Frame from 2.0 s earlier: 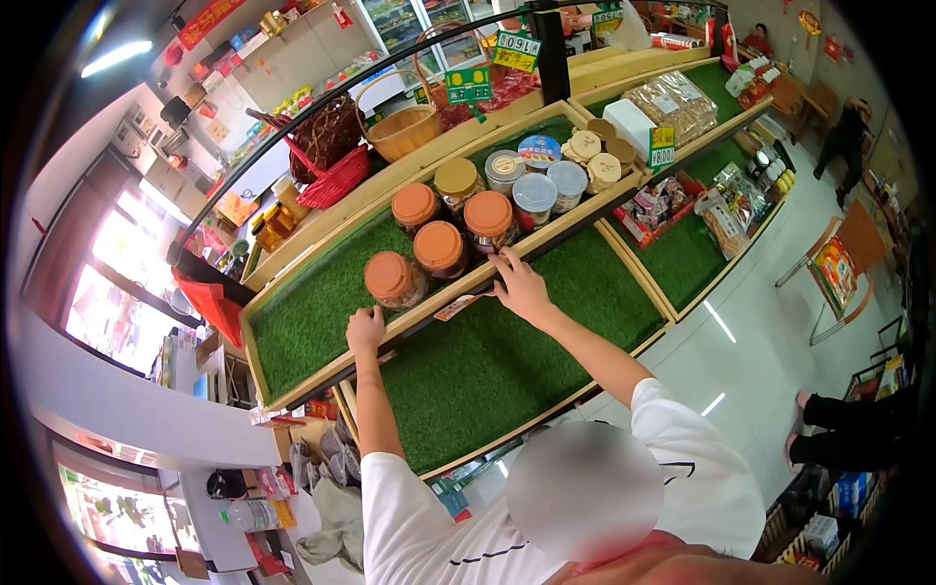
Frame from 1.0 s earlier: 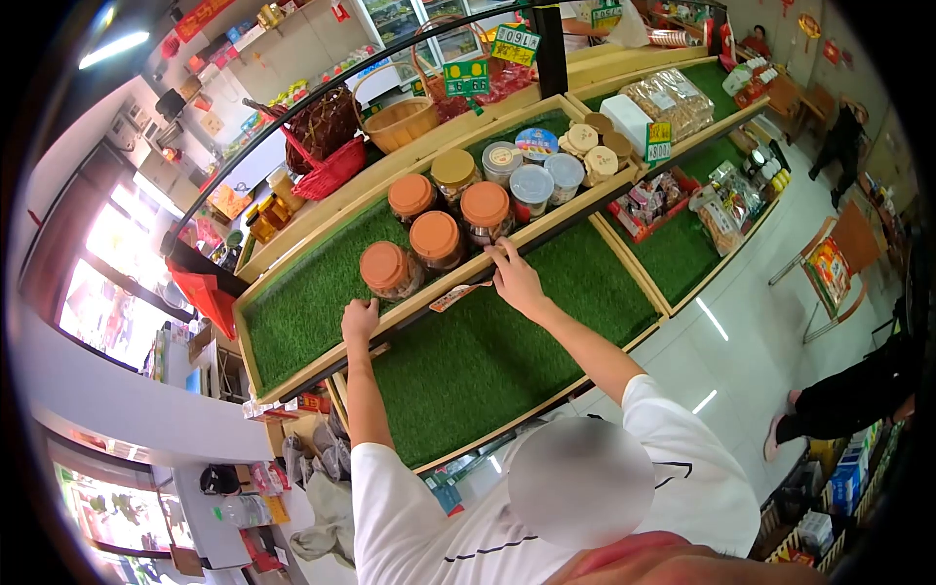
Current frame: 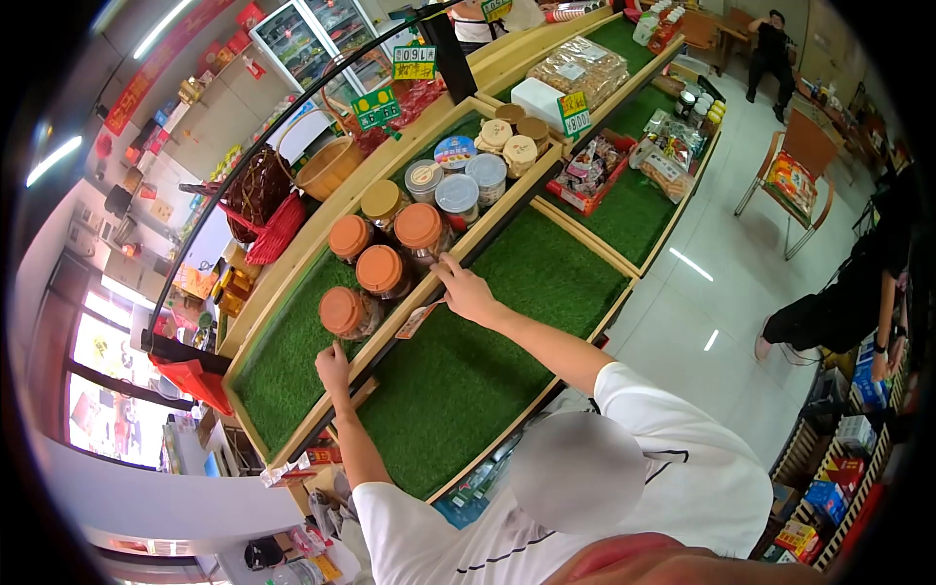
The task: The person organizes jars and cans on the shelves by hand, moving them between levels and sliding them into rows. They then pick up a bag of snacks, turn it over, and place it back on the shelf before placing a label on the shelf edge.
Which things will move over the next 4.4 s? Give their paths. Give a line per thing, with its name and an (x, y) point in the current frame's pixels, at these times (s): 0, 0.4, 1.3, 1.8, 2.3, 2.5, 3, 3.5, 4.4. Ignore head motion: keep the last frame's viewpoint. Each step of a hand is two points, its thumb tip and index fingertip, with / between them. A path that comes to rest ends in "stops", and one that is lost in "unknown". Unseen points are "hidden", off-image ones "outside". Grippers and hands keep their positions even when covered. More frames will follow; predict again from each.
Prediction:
left hand: (335, 341)/(337, 360) (332, 340)/(335, 360) (325, 340)/(329, 362) (321, 341)/(326, 362) (313, 345)/(322, 366) (315, 345)/(322, 364) (316, 343)/(324, 363) (318, 343)/(324, 359) (328, 340)/(330, 351)

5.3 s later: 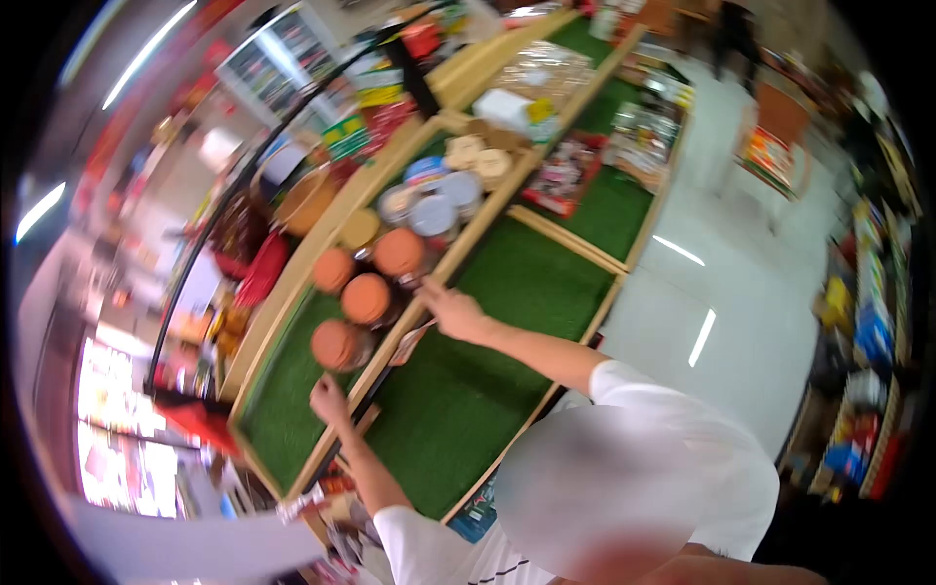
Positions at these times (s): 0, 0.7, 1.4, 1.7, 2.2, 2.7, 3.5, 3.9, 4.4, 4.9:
left hand: (325, 374)/(329, 384) (317, 375)/(326, 389) (302, 381)/(320, 394) (304, 380)/(320, 395) (307, 376)/(324, 389) (309, 375)/(325, 389) (318, 371)/(330, 387) (314, 373)/(328, 390) (313, 384)/(316, 383) (314, 384)/(315, 382)

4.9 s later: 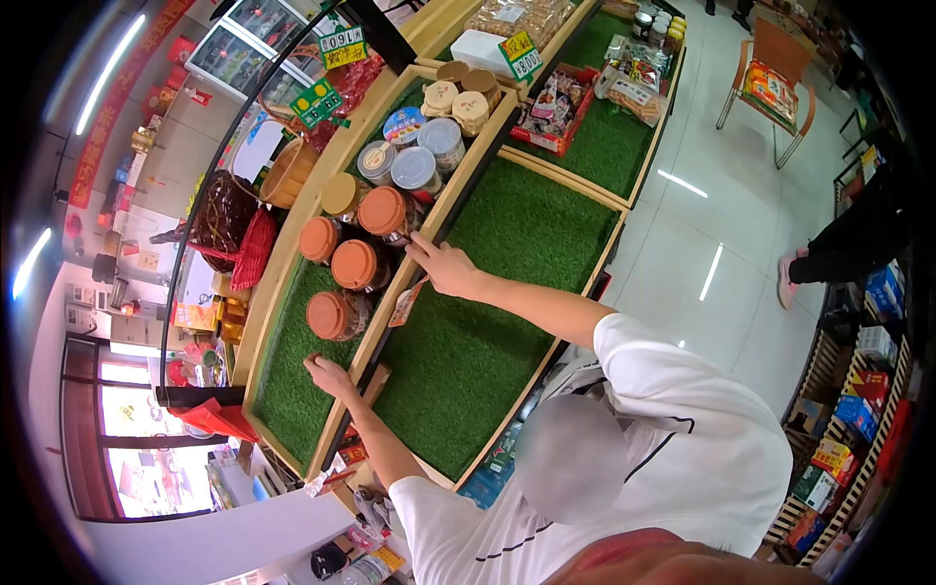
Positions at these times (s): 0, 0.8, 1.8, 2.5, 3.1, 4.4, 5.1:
left hand: (316, 359)/(318, 356) (319, 345)/(318, 352) (337, 345)/(337, 352) (394, 356)/(371, 357) (621, 254)/(593, 238) (608, 185)/(599, 205) (635, 100)/(635, 111)
right hand: (437, 274)/(412, 247) (439, 278)/(413, 247) (473, 275)/(449, 258) (678, 424)/(680, 424) (741, 369)/(737, 370) (689, 130)/(690, 136) (652, 87)/(652, 93)

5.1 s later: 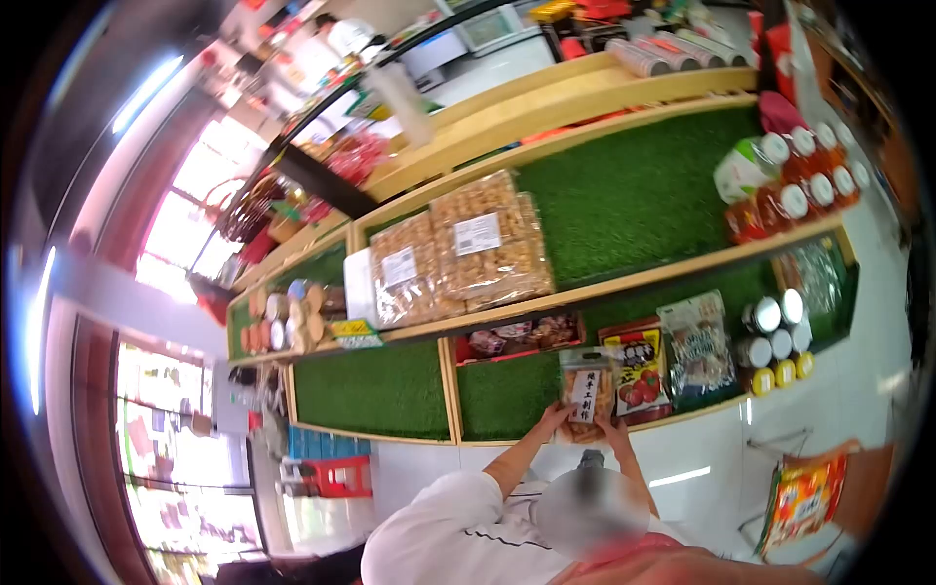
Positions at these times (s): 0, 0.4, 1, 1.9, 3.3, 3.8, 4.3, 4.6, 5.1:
clear snack bag with white label: (586, 395) (580, 418) (506, 474) (425, 474) (350, 440) (320, 438) (314, 422) (317, 412) (304, 401)
left hand: (573, 403)/(569, 406) (560, 433)/(555, 421) (494, 498)/(490, 478) (430, 500)/(424, 488) (352, 469)/(354, 460) (331, 463)/(326, 458) (313, 446)/(314, 443) (312, 437)/(313, 432) (298, 423)/(293, 415)
right hand: (598, 417)/(602, 415) (574, 452)/(578, 434) (509, 500)/(514, 487) (429, 494)/(435, 481) (349, 457)/(356, 451) (320, 449)/(325, 447) (318, 431)/(325, 424) (324, 425)/(329, 417) (307, 418)/(315, 407)

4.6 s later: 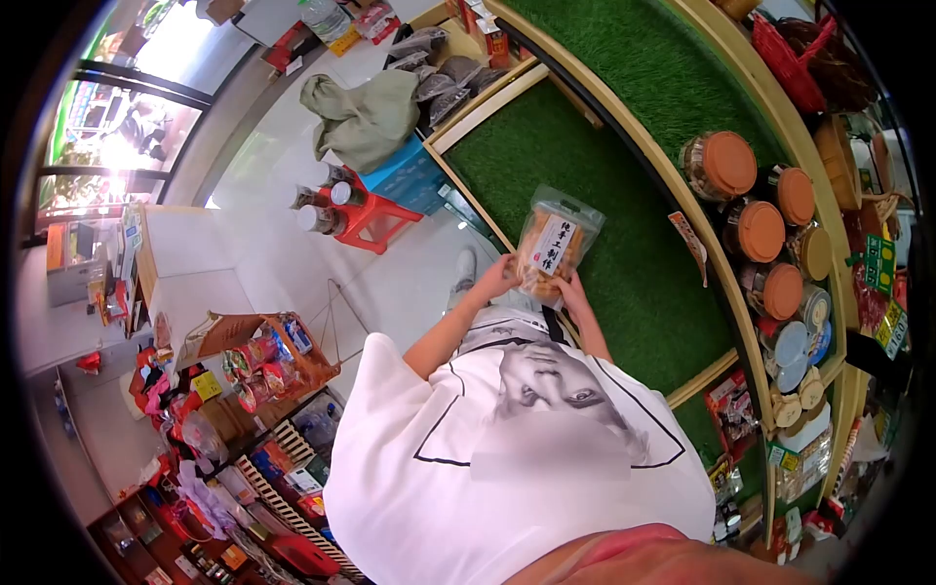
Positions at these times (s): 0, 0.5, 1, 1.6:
clear snack bag with white label: (554, 244) (517, 172) (488, 138) (500, 150)
left hand: (522, 281)/(515, 257) (477, 194)/(476, 170) (450, 167)/(460, 140) (480, 268)/(489, 253)
right hand: (552, 279)/(557, 263) (503, 207)/(525, 199) (476, 194)/(494, 180) (488, 390)/(490, 388)

